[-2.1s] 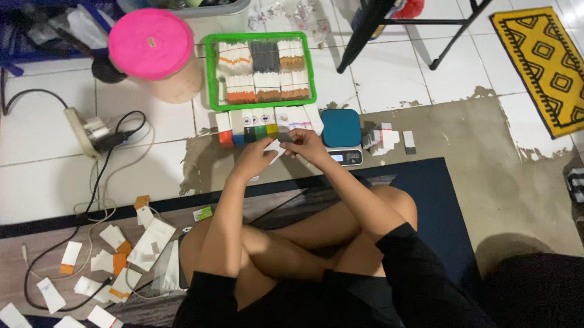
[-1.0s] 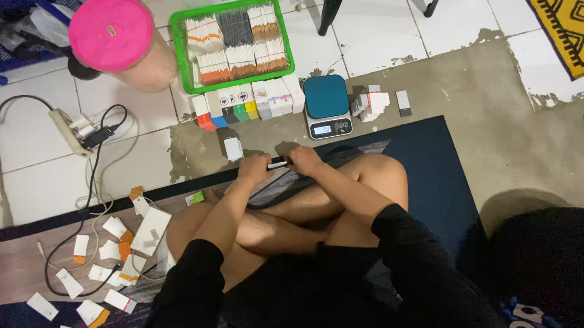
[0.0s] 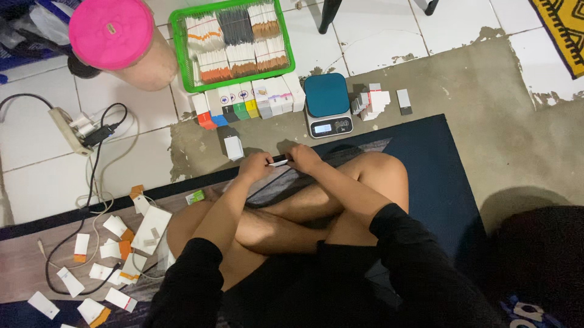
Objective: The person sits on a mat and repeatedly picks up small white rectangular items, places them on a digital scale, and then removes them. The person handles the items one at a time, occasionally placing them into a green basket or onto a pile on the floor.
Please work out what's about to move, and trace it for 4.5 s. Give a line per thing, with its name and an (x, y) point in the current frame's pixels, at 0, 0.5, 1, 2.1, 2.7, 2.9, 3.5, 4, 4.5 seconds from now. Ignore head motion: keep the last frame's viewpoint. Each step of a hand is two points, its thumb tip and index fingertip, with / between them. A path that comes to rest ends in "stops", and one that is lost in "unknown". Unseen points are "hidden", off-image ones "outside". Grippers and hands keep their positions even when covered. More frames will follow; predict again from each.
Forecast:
white and grey paper stack: (279, 162) (280, 163) (279, 161) (332, 91) (327, 95) (327, 95) (327, 95) (325, 93) (319, 106)
left hand: (276, 168)/(273, 163) (275, 160)/(272, 161) (276, 165)/(272, 162) (226, 123)/(224, 126) (234, 140)/(228, 145) (235, 141)/(228, 146) (230, 138)/(225, 143) (233, 138)/(222, 138) (239, 128)/(234, 123)
right hand: (287, 163)/(291, 160) (287, 164)/(290, 160) (287, 161)/(291, 157) (336, 100)/(338, 101) (346, 107)/(347, 111) (302, 122)/(302, 129) (288, 153)/(290, 150) (313, 111)/(330, 92) (322, 116)/(324, 114)

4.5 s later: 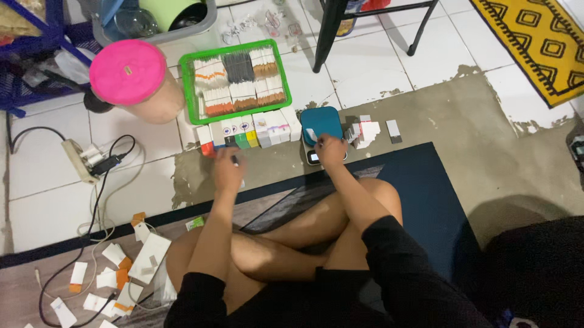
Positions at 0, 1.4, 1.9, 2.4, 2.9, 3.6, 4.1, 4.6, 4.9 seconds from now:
white and grey paper stack: (314, 137) (274, 175) (268, 179) (272, 177) (277, 170) (380, 144) (397, 132) stops
left hand: (240, 158)/(235, 153) (264, 178)/(266, 173) (268, 172)/(266, 179) (274, 177)/(273, 173) (273, 170)/(272, 168) (293, 175)/(290, 166) stops
right hand: (317, 146)/(319, 144) (283, 175)/(283, 171) (280, 177)/(283, 178) (280, 176)/(280, 175) (294, 171)/(292, 165) (399, 144)/(397, 141) (414, 129)/(414, 127) (408, 126)/(410, 124) (409, 124)/(411, 122)

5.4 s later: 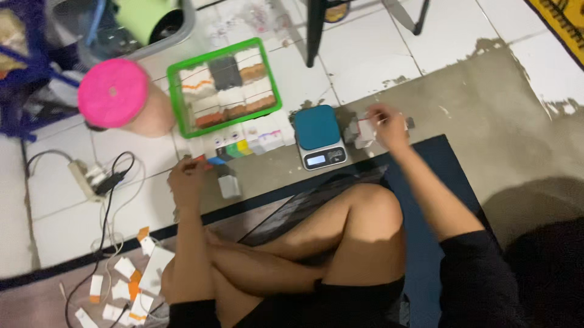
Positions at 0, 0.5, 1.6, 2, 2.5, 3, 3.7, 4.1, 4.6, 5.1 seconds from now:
white and grey paper stack: hidden hidden (209, 176) (199, 186) (297, 130) (308, 139) stops
white and grey paper bunch: hidden hidden hidden hidden hidden hidden (228, 185) (222, 185) (255, 181) (263, 191)
left hand: (204, 162)/(200, 165) (180, 160)/(187, 163) (160, 162)/(169, 164) (205, 186)/(200, 171) (221, 174)/(221, 171) (228, 182)/(218, 183) (220, 180)/(215, 181) (214, 177)/(211, 177) (255, 178)/(243, 168) (273, 186)/(258, 174)
right hand: (374, 114)/(370, 108) (219, 183)/(215, 177) (219, 182)/(216, 172) (214, 178)/(213, 171) (305, 134)/(309, 130) (322, 137)/(327, 132) (322, 135)/(322, 134) (319, 140)/(318, 138) (272, 170)/(273, 171) (268, 180)/(269, 170)

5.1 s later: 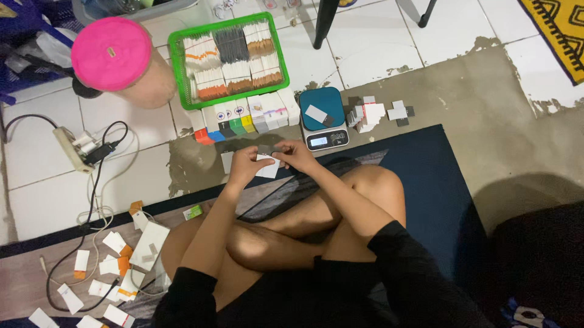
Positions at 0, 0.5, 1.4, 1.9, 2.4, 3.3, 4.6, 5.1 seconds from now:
white and grey paper bunch: (267, 165) (269, 161) (267, 163) (268, 162) (269, 164) (268, 162) (322, 113) (320, 112)
left hand: (279, 159)/(263, 148) (265, 151)/(266, 159) (266, 153)/(260, 153) (269, 151)/(265, 152) (268, 153)/(256, 151) (271, 152)/(267, 154) (235, 138)/(235, 138) (228, 139)/(226, 140)
right hand: (274, 154)/(274, 145) (279, 151)/(281, 144) (275, 154)/(275, 148) (275, 152)/(276, 147) (276, 155)/(276, 149) (276, 150)/(276, 144) (333, 119)/(341, 117) (335, 116)/(332, 110)

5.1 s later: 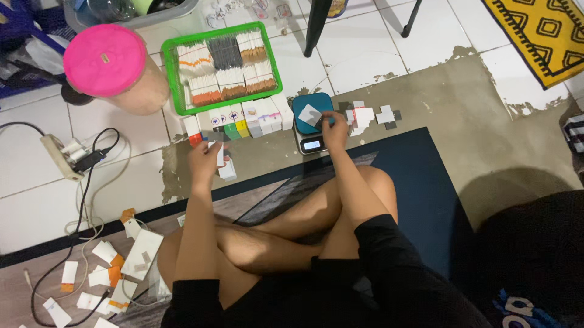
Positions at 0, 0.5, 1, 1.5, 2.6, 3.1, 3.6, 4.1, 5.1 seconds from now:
white and grey paper bunch: (217, 151) (209, 157) (217, 156) (258, 171) (242, 152) (243, 154) (255, 162) (257, 164) (264, 149)
left hand: (223, 142)/(221, 143) (208, 150)/(208, 154) (217, 150)/(212, 152) (271, 165)/(260, 152) (249, 142)/(246, 143) (249, 146)/(245, 147) (262, 161)/(250, 156) (265, 165)/(249, 154) (246, 148)/(244, 151)
right hand: (326, 120)/(324, 114) (331, 118)/(328, 113) (330, 117)/(327, 113) (264, 159)/(264, 148) (324, 120)/(328, 123) (312, 126)/(313, 123) (265, 156)/(265, 150) (262, 164)/(265, 157) (270, 149)/(275, 144)

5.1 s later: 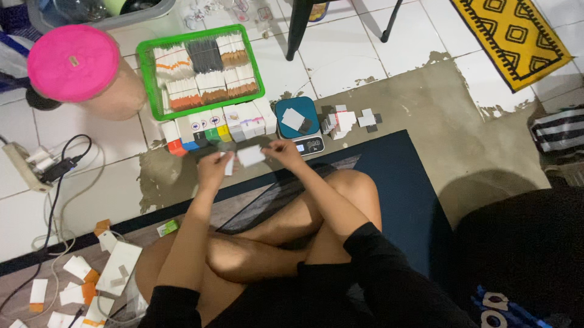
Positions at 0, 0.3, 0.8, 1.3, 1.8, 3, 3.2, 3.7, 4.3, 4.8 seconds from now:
white and grey paper bunch: (254, 154) (298, 111) (296, 121) (296, 121) (296, 121) (296, 121) (296, 121) (296, 121) (294, 121) (292, 121)
white and grey paper slip: (228, 161) (219, 150) (227, 150) (254, 177) (288, 145) hidden hidden hidden hidden hidden
left hand: (235, 154)/(233, 157) (221, 143)/(222, 146) (228, 142)/(229, 145) (264, 180)/(260, 177) (246, 170)/(247, 172) (173, 135)/(173, 130) (171, 133)/(173, 129) (173, 131)/(175, 130) (204, 160)/(186, 154) (218, 170)/(207, 170)
right hand: (260, 154)/(264, 150) (305, 113)/(309, 118) (311, 112)/(320, 109) (263, 180)/(262, 175) (292, 148)/(289, 147) (186, 155)/(190, 156) (183, 159)/(188, 159) (185, 158)/(191, 157) (286, 137)/(295, 104) (295, 140)/(296, 113)

